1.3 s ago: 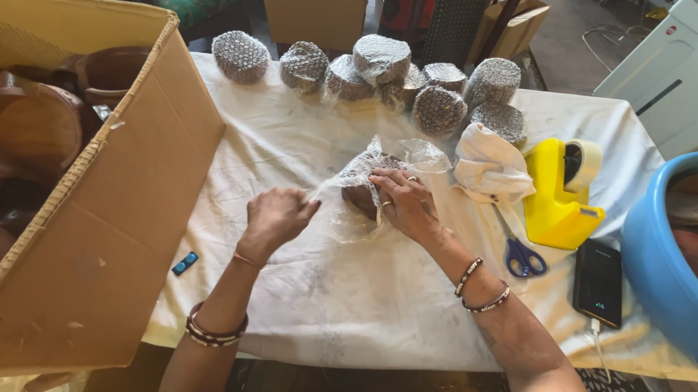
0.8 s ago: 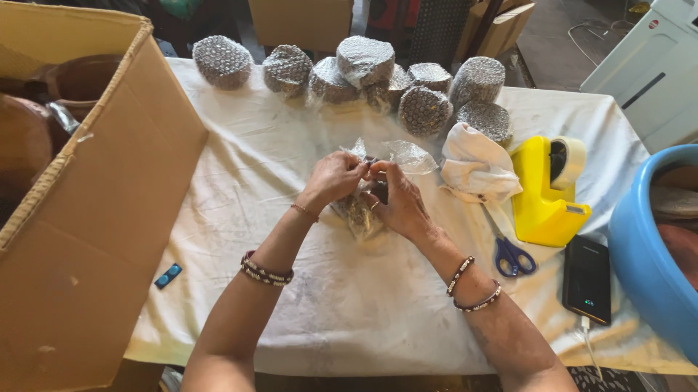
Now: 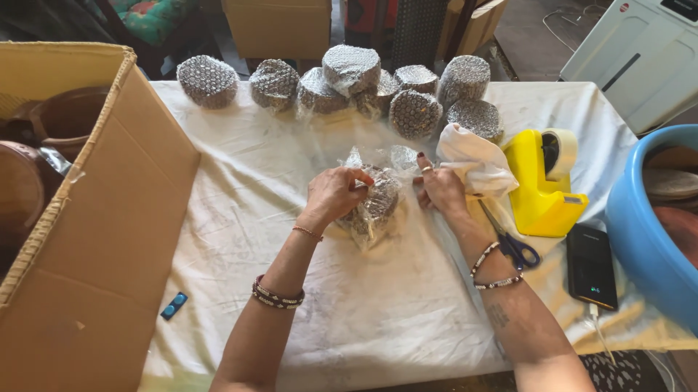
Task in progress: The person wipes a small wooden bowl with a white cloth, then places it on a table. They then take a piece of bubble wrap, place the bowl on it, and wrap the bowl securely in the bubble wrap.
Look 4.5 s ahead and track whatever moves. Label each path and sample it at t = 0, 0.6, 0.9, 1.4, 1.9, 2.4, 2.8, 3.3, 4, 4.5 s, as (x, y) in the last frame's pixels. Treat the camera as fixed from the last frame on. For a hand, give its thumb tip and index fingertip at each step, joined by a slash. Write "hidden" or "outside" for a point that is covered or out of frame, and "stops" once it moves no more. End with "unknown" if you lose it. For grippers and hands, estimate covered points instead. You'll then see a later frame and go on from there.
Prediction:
clear bubble wrap sheet: (373, 196) (359, 198) (353, 199) (354, 204) (352, 204) (356, 207) (358, 209) (363, 206) (367, 200) (368, 197)
small wooden bowl: (369, 199) (358, 205) (354, 206) (357, 209) (354, 210) (357, 211) (358, 212) (363, 209) (366, 205) (369, 203)
left hand: (366, 192)/(371, 184) (363, 189)/(343, 160) (340, 156)/(332, 152) (353, 152)/(351, 156) (345, 155)/(327, 147) (352, 171)/(356, 164) (354, 182)/(360, 173) (359, 222)/(365, 175) (362, 199)/(364, 184) (369, 196)/(362, 182)
right hand: (423, 157)/(418, 185) (368, 198)/(360, 189) (364, 214)/(354, 198) (364, 213)/(353, 196) (363, 214)/(353, 199) (362, 214)/(354, 198) (363, 216)/(362, 196) (366, 230)/(361, 198) (367, 225)/(369, 186) (378, 217)/(374, 192)

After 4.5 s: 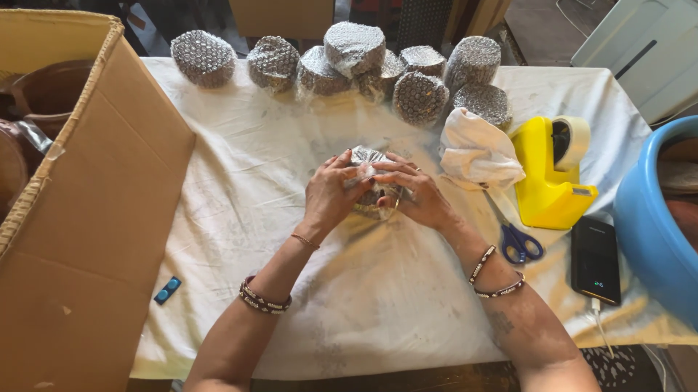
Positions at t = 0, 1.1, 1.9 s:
left hand: (369, 183)/(363, 168) (366, 180)/(364, 172) (364, 182)/(350, 151)

